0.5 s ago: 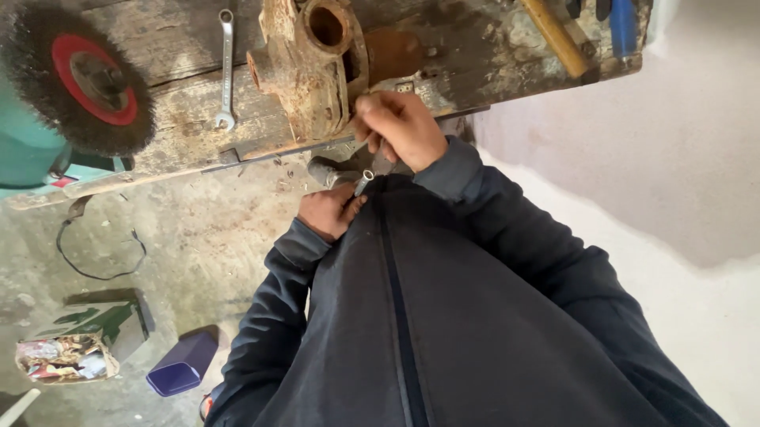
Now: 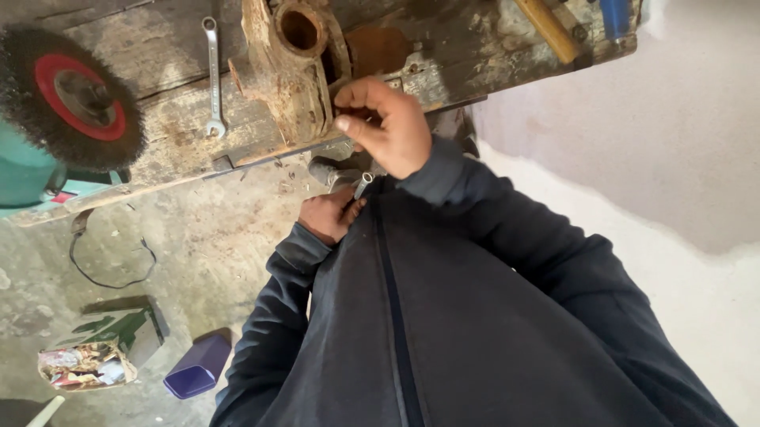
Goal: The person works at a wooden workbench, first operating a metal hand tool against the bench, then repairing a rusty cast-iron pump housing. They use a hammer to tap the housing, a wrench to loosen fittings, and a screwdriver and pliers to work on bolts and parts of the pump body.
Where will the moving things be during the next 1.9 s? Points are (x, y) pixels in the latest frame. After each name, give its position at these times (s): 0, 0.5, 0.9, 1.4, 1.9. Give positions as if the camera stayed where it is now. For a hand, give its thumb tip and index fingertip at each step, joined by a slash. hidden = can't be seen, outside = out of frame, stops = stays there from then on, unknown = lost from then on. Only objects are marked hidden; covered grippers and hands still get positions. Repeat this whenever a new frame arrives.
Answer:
small silver wrench: (360, 190) (362, 191) (254, 194) (215, 122) (207, 112)
hammer with yellow wooden handle: (541, 21) (541, 21) (541, 21) outside (538, 38)
small dark bolt: (344, 113) (459, 85) (510, 52) hidden hidden
left hand: (363, 204)/(357, 191) (363, 205)/(354, 198) (273, 186)/(266, 189) (235, 142)/(226, 150) (221, 132)/(201, 113)
right hand: (341, 120)/(341, 107) (439, 84)/(443, 71) (493, 42)/(495, 30) (503, 13)/outside (524, 103)/(517, 91)

